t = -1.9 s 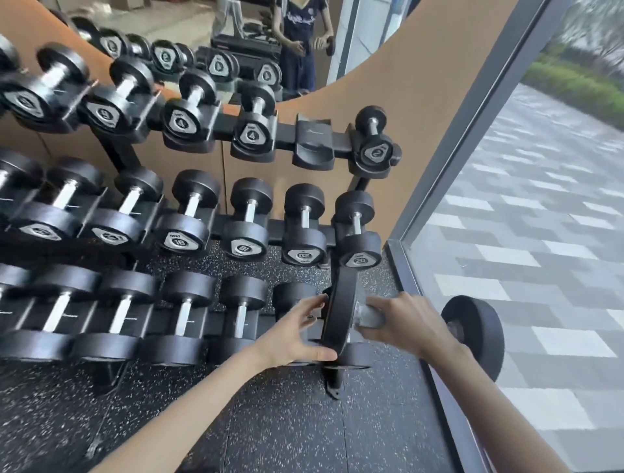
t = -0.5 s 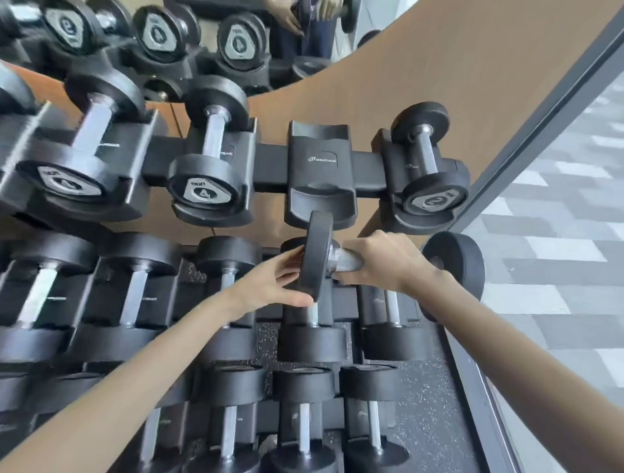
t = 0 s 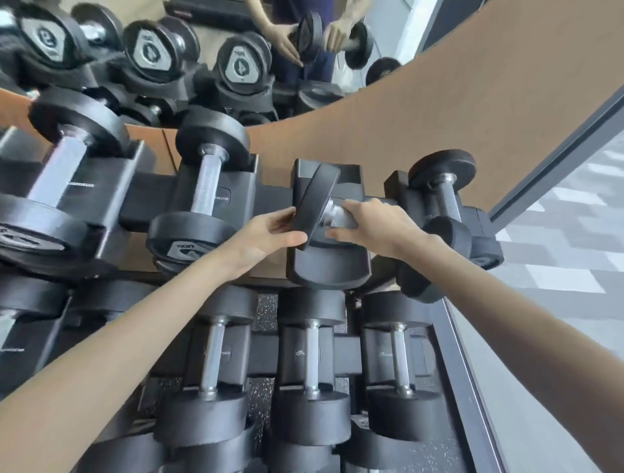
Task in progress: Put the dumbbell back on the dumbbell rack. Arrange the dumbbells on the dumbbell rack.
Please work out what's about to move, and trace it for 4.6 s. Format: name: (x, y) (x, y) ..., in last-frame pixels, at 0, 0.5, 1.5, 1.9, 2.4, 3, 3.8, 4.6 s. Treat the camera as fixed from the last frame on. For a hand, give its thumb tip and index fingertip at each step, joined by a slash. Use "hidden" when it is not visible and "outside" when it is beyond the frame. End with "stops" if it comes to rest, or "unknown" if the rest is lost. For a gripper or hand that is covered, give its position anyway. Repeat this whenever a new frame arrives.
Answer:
small black dumbbell marked 2: (375, 226) (353, 196) (352, 193) (357, 204) (370, 224) (355, 232) (339, 200) (334, 196)
left hand: (309, 241)/(303, 218) (318, 246)/(301, 203) (324, 240)/(297, 171) (328, 256)/(310, 188) (347, 277)/(329, 247) (335, 290)/(327, 277) (338, 262)/(320, 242) (326, 246)/(318, 219)
right hand: (325, 231)/(352, 223) (317, 214)/(323, 191) (320, 205)/(318, 189) (319, 237)/(321, 212) (361, 288)/(349, 256) (354, 308)/(360, 284) (346, 269)/(354, 242) (344, 251)/(354, 226)

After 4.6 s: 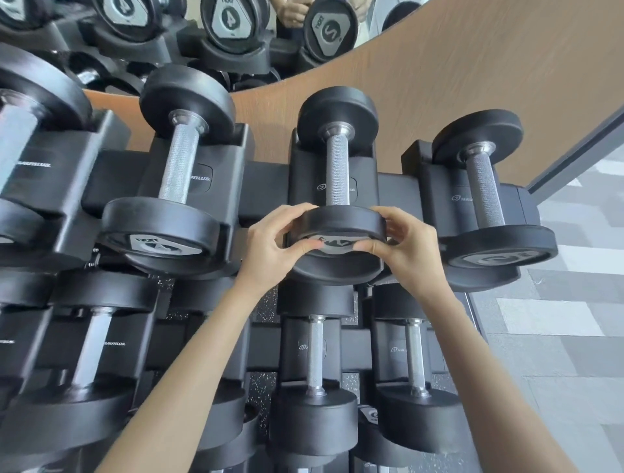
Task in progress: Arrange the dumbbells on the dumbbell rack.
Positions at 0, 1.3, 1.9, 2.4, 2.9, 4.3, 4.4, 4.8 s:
left hand: (326, 238)/(317, 204) (364, 398)/(368, 328) (487, 370)/(512, 304) (475, 276)/(479, 219) (476, 249)/(471, 218) (376, 338)/(352, 288) (333, 332)/(325, 282) (286, 279)/(282, 224)
right hand: (349, 244)/(362, 212) (467, 401)/(503, 340) (612, 391)/outside (588, 279)/(595, 232) (533, 256)/(536, 233) (518, 327)/(531, 281) (491, 331)/(504, 284) (408, 278)/(421, 233)

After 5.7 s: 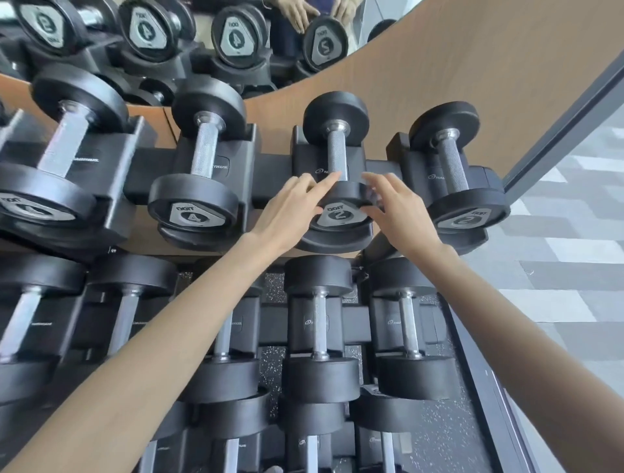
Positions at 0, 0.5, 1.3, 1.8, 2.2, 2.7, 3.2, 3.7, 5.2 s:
black dumbbell marked 4: (203, 154) (203, 154) (203, 154) (203, 154) (203, 154) (203, 154) (198, 151) (186, 155) (139, 152)
left hand: (313, 206)/(333, 166) (307, 210)/(308, 189) (307, 224)/(302, 181) (275, 353)/(267, 293) (205, 375)/(195, 318) (149, 258)/(125, 205) (159, 216)/(157, 169) (141, 229)/(139, 181) outside
right hand: (366, 208)/(368, 181) (363, 211)/(365, 188) (398, 234)/(414, 188) (374, 343)/(386, 291) (302, 360)/(302, 307) (222, 257)/(226, 209) (224, 213)/(232, 183) (209, 219)/(221, 175) (68, 208)/(76, 177)

